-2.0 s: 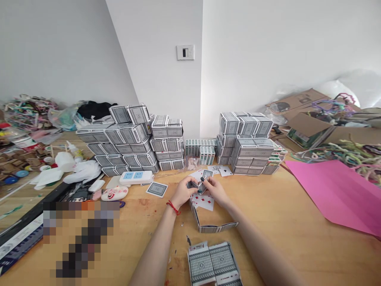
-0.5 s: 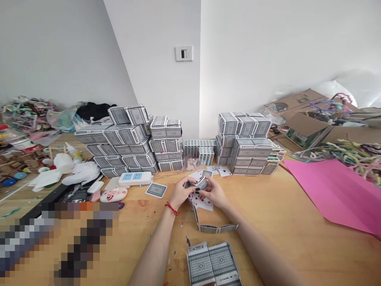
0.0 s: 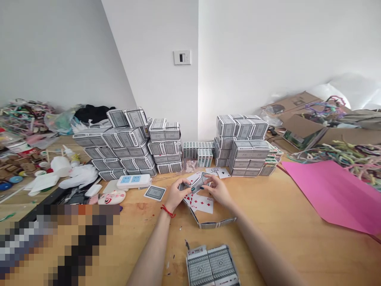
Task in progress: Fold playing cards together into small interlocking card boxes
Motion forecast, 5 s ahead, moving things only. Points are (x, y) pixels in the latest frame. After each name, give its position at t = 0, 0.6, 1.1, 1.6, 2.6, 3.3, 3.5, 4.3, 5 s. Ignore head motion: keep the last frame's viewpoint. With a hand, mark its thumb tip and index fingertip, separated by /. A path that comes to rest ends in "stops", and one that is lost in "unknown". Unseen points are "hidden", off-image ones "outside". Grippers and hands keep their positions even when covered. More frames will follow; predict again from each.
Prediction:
red diamonds playing card: (205, 204) (205, 204) (206, 203) (205, 202) (204, 194) (210, 182) (209, 184) (207, 188) (207, 190)
right hand: (203, 187)/(204, 178) (204, 213)/(203, 197) (205, 207)/(204, 196) (204, 207)/(205, 195) (206, 201)/(208, 196) (212, 183)/(211, 182) (210, 185)/(210, 184) (210, 189)/(211, 192) (212, 191)/(213, 194)

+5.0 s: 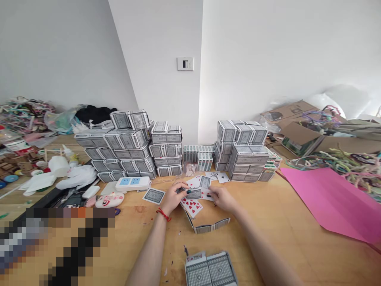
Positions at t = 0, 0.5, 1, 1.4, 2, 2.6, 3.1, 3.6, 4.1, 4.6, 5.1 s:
right hand: (212, 195)/(213, 199) (211, 196)/(210, 199) (212, 196)/(211, 199) (210, 197)/(210, 198) (212, 188)/(211, 190) (212, 189)/(211, 192) (214, 187)/(213, 189) (212, 188)/(212, 192) (211, 189)/(210, 193) (206, 193)/(204, 194) (206, 193)/(204, 196)

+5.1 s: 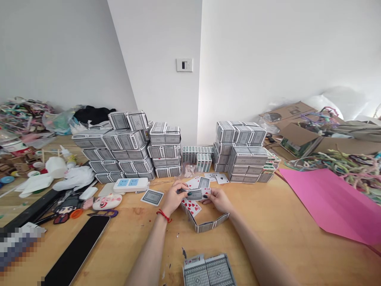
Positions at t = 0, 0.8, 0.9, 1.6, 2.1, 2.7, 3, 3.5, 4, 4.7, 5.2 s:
red diamonds playing card: (204, 194) (202, 193) (202, 193) (203, 188) (200, 196) (199, 195) (197, 194) (197, 197) stops
left hand: (188, 193)/(189, 192) (188, 193)/(189, 192) (188, 194)/(189, 192) (186, 190)/(186, 190) (189, 190)/(188, 191) (190, 192)/(189, 193) (193, 193)/(192, 193) (194, 193)/(194, 196) (194, 194)/(195, 195) (194, 196)/(192, 197) (194, 197)/(192, 199)
right hand: (204, 194)/(203, 197) (203, 194)/(202, 199) (203, 193)/(202, 199) (212, 185)/(207, 193) (203, 200)/(195, 194) (200, 195)/(196, 196) (198, 194)/(196, 196) (200, 193)/(197, 200) (198, 196)/(194, 200) (199, 197)/(194, 196) (200, 193)/(198, 200)

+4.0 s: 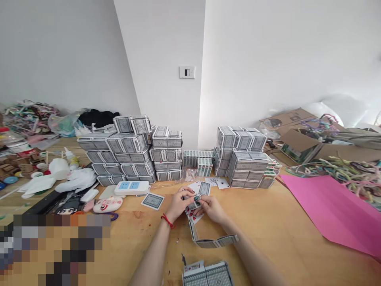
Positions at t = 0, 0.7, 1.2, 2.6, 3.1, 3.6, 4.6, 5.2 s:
red diamonds playing card: (197, 202) (198, 202) (199, 203) (202, 194) stops
left hand: (195, 199)/(195, 200) (194, 200)/(193, 202) (195, 202)/(193, 203) (189, 196)/(190, 189) (187, 194)/(189, 189) (188, 197)/(189, 185) (184, 191)/(187, 188) (184, 191)/(187, 188)
right hand: (198, 201)/(195, 205) (200, 201)/(195, 200) (201, 197)/(198, 205) (201, 198)/(199, 193) (207, 200)/(204, 191) (208, 197)/(204, 190) (220, 190)/(222, 180) (218, 191)/(222, 187)

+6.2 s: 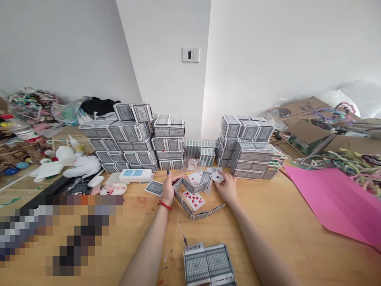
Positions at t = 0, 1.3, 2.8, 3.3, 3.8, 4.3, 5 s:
chain of folded interlocked playing cards: (184, 206) (183, 208) (183, 209) (182, 207) (188, 208) (183, 214) (184, 214)
red diamonds playing card: (201, 187) (202, 196) (202, 199) (199, 189) (195, 184) (197, 194) (193, 188)
black spades playing card: (217, 177) (217, 177) (217, 175) (216, 176) (220, 176) (214, 180) (212, 183)
left hand: (170, 173)/(186, 179) (172, 174)/(190, 182) (175, 174)/(190, 182) (172, 174)/(184, 176) (183, 181)/(189, 180) (186, 189)/(191, 176) (185, 188)/(190, 178)
right hand: (216, 181)/(218, 174) (210, 209)/(201, 198) (216, 180)/(218, 173) (216, 182)/(219, 173) (222, 182)/(222, 171) (214, 185)/(214, 181) (211, 184)/(212, 188)

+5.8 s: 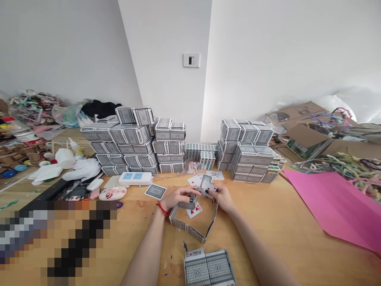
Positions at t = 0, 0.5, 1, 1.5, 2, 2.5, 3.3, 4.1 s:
left hand: (190, 202)/(200, 196) (187, 193)/(194, 186) (186, 191)/(192, 184) (188, 193)/(194, 184) stops
right hand: (208, 191)/(207, 190) (210, 191)/(209, 192) (208, 194)/(206, 192) (207, 192)/(206, 193) (208, 191)/(206, 190) (208, 190)/(207, 187) (207, 193)/(207, 189) (211, 186)/(211, 185)

